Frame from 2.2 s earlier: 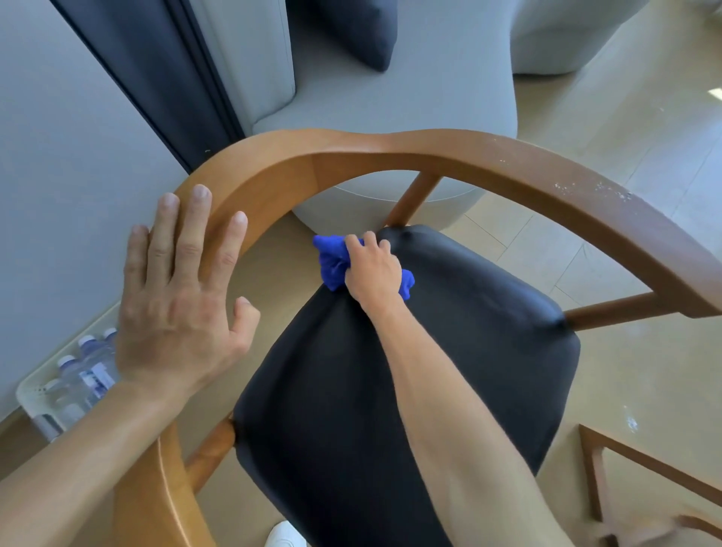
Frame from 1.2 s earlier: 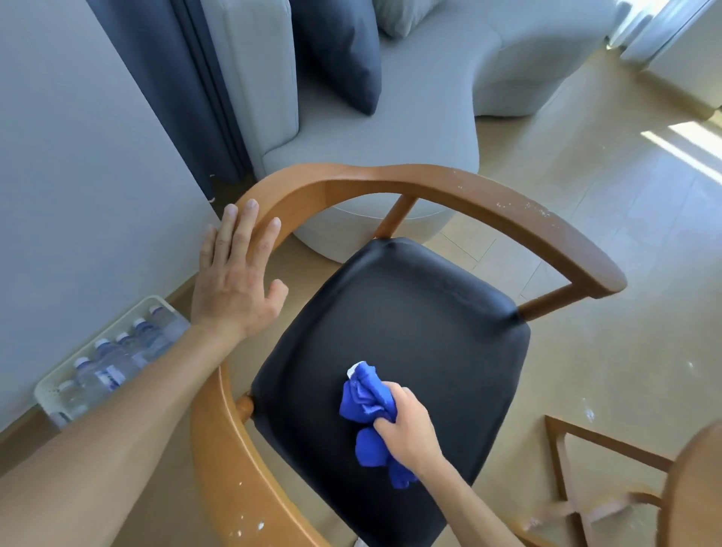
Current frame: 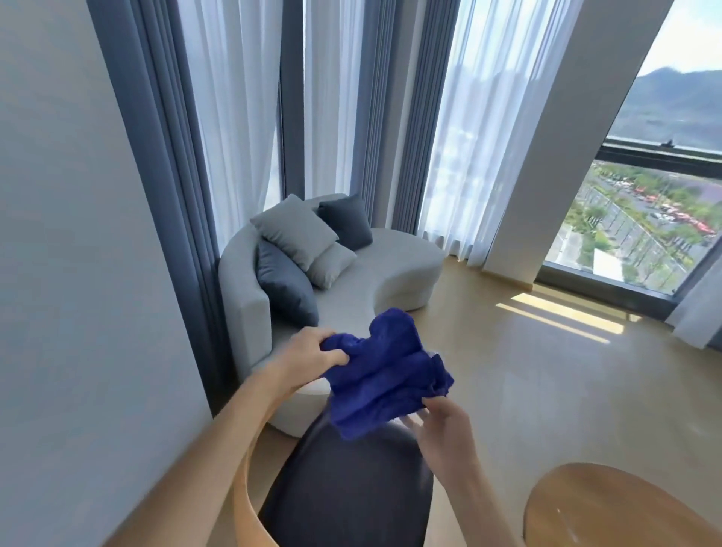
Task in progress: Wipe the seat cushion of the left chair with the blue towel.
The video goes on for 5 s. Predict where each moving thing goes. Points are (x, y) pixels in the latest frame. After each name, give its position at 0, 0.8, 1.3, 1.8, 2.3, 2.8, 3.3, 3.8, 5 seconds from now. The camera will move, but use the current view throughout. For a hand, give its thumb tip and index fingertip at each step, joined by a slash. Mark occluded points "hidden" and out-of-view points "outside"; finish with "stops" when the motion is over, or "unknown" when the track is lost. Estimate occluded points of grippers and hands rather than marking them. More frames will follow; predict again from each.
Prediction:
blue towel: (384, 374) (351, 402) (352, 381) (359, 394) (355, 373) (361, 369) (365, 371) (364, 376) (358, 386)
left hand: (345, 361)/(347, 359) (329, 334)/(343, 321) (321, 325)/(329, 312) (330, 313)/(335, 309) (327, 313)/(335, 305) (323, 301)/(324, 298) (329, 298)/(326, 293) (330, 306)/(324, 290) (318, 337)/(325, 300)
right hand: (412, 402)/(408, 378) (381, 387)/(380, 373) (395, 351)/(394, 339) (402, 350)/(393, 318) (401, 331)/(390, 311) (402, 313)/(395, 307) (409, 312)/(402, 303) (402, 315)/(405, 306) (406, 343)/(406, 303)

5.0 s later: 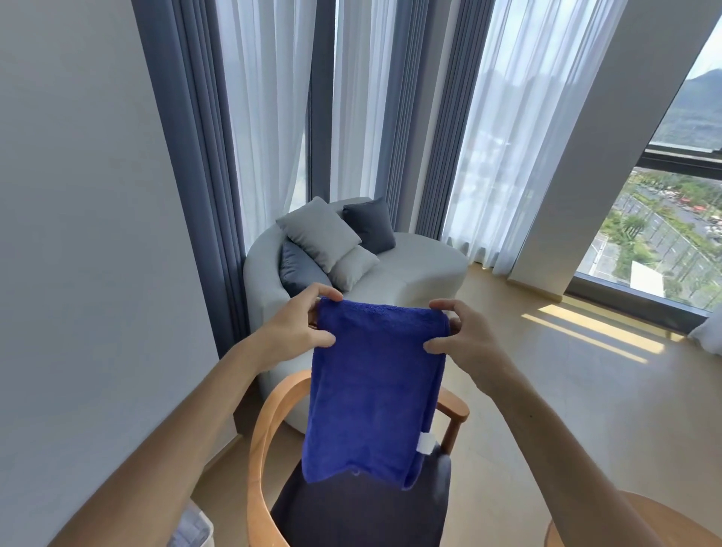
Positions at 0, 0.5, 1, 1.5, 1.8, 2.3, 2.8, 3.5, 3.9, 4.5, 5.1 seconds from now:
blue towel: (375, 390) (379, 358) (379, 381) (382, 373) (383, 372) (380, 369) (384, 356) (377, 369) (395, 378) (413, 374) (388, 354)
left hand: (336, 338)/(344, 302) (335, 309)/(333, 302) (338, 333)/(345, 303) (339, 303)/(342, 294) (340, 339)/(357, 306) (341, 304)/(343, 298) (340, 323)/(350, 305) (347, 326)/(342, 328) (384, 353)/(399, 358) (394, 371)/(391, 330) (384, 340)/(377, 323)
right hand: (425, 349)/(427, 308) (435, 318)/(438, 312) (441, 339)/(432, 314) (430, 335)/(432, 314) (445, 339)/(426, 315) (436, 323)/(438, 313) (438, 329)/(425, 319) (430, 330)/(429, 336) (388, 327)/(396, 346) (431, 341)/(418, 315) (425, 355)/(413, 384)

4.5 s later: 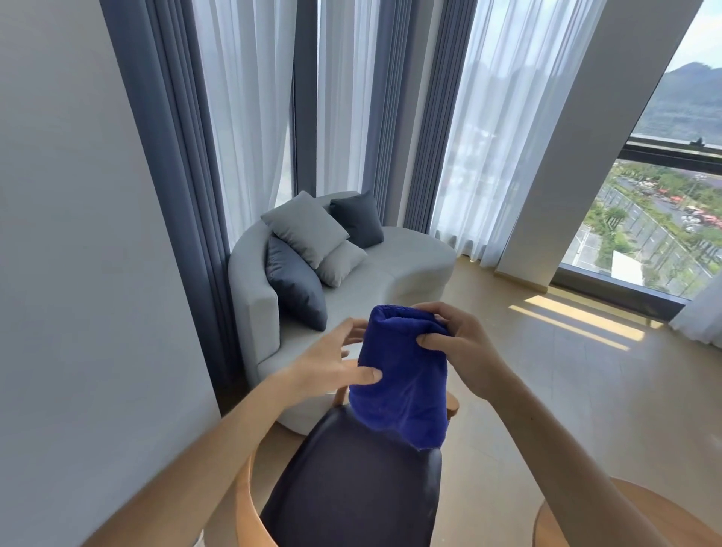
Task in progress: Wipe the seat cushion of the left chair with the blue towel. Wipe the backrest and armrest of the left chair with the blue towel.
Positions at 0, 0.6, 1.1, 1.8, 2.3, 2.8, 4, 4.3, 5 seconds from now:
blue towel: (402, 374) (376, 354) (385, 351) (367, 361) (359, 415) (317, 519) outside (273, 542) outside
left hand: (382, 372)/(378, 329) (371, 340)/(364, 323) (373, 337)/(381, 323) (370, 357)/(374, 345) (358, 404)/(369, 394) (301, 453)/(325, 483) (254, 477)/(267, 462) (255, 463)/(269, 456) (256, 467)/(267, 460)
right hand: (420, 340)/(406, 314) (413, 354)/(402, 383) (390, 349)/(385, 334) (384, 374)/(375, 332) (344, 422)/(358, 365) (310, 516)/(308, 474) outside (246, 532)/(273, 534) outside

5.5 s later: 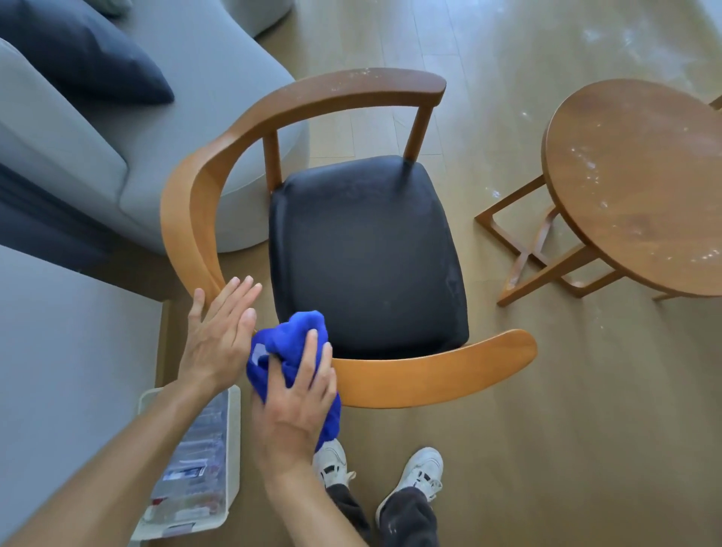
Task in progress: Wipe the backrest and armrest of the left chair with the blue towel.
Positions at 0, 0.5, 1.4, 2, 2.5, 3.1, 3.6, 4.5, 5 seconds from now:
blue towel: (291, 359) (425, 351) (360, 353) (336, 362) (329, 366) (233, 292) (199, 187) (188, 190) (258, 322)
left hand: (246, 308)/(256, 280) (269, 324)/(254, 304) (263, 324)/(260, 300) (264, 326)/(261, 302) (361, 386)/(318, 332) (248, 344)/(238, 298) (204, 222)/(192, 178) (187, 224)/(179, 185) (273, 356)/(264, 317)
right hand: (258, 372)/(267, 358) (429, 389)/(424, 356) (375, 386)/(360, 365) (311, 400)/(311, 371) (372, 372)/(354, 339) (345, 349)/(354, 358) (341, 350)/(351, 349) stops

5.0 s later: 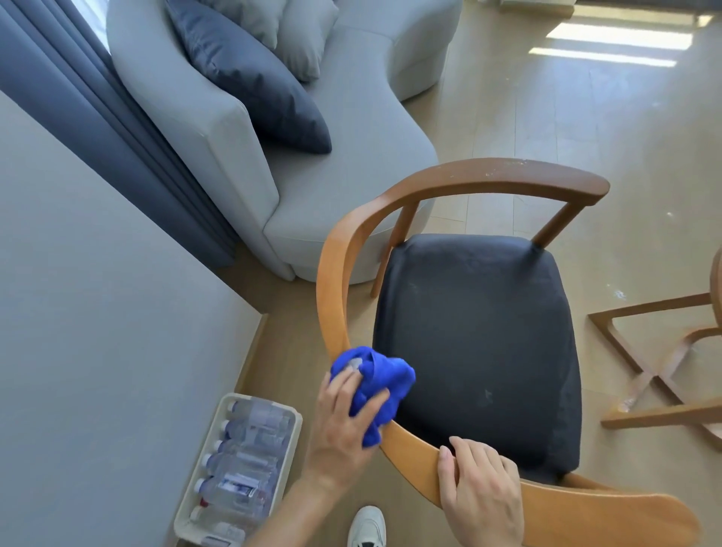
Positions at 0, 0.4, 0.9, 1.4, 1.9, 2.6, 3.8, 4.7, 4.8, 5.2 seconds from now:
blue towel: (373, 386) (356, 315) (359, 249) (337, 253) (331, 222) (447, 165) (605, 198) (487, 158) (550, 165) (600, 172)
left hand: (377, 423)/(384, 385) (346, 348)/(356, 319) (362, 268)/(364, 241) (359, 282)/(312, 221) (339, 263)/(296, 244) (358, 243)/(334, 218) (360, 244)/(333, 218) (358, 251)/(333, 223) (359, 252)/(334, 224) (369, 234)/(341, 216)
right hand: (448, 446)/(452, 444) (447, 446)/(451, 448) (436, 440)/(443, 463) (341, 267)/(315, 227) (333, 232)/(330, 203) (442, 171)/(455, 150) (619, 173)/(643, 186) (480, 165)/(489, 143) (539, 163)/(555, 144) (589, 163)/(611, 158)

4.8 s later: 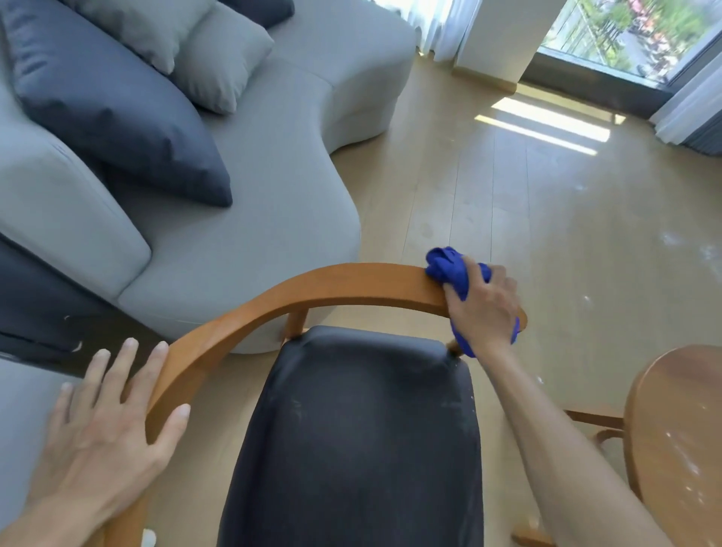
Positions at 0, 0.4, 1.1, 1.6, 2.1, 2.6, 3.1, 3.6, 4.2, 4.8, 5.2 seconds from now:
blue towel: (463, 288) (517, 304) (270, 281) (495, 293) (229, 291) (470, 281) (209, 303) (434, 275) (250, 305) (261, 302) (168, 354)
left hand: (180, 406)/(159, 349) (189, 389)/(166, 342) (202, 365)/(172, 326) (205, 370)/(172, 327) (202, 380)/(171, 329) (207, 371)/(175, 316) (193, 372)/(170, 316) (188, 377)/(178, 349) (198, 377)/(175, 339) (197, 372)/(176, 330) (176, 381)/(172, 370)
right hand: (450, 283)/(470, 262) (506, 292)/(530, 289) (265, 293)/(270, 264) (489, 285)/(516, 289) (222, 298)/(233, 276) (463, 273)/(492, 275) (192, 304)/(205, 287) (420, 256)/(432, 266) (226, 304)/(245, 300) (234, 303)/(252, 299) (146, 361)/(168, 351)

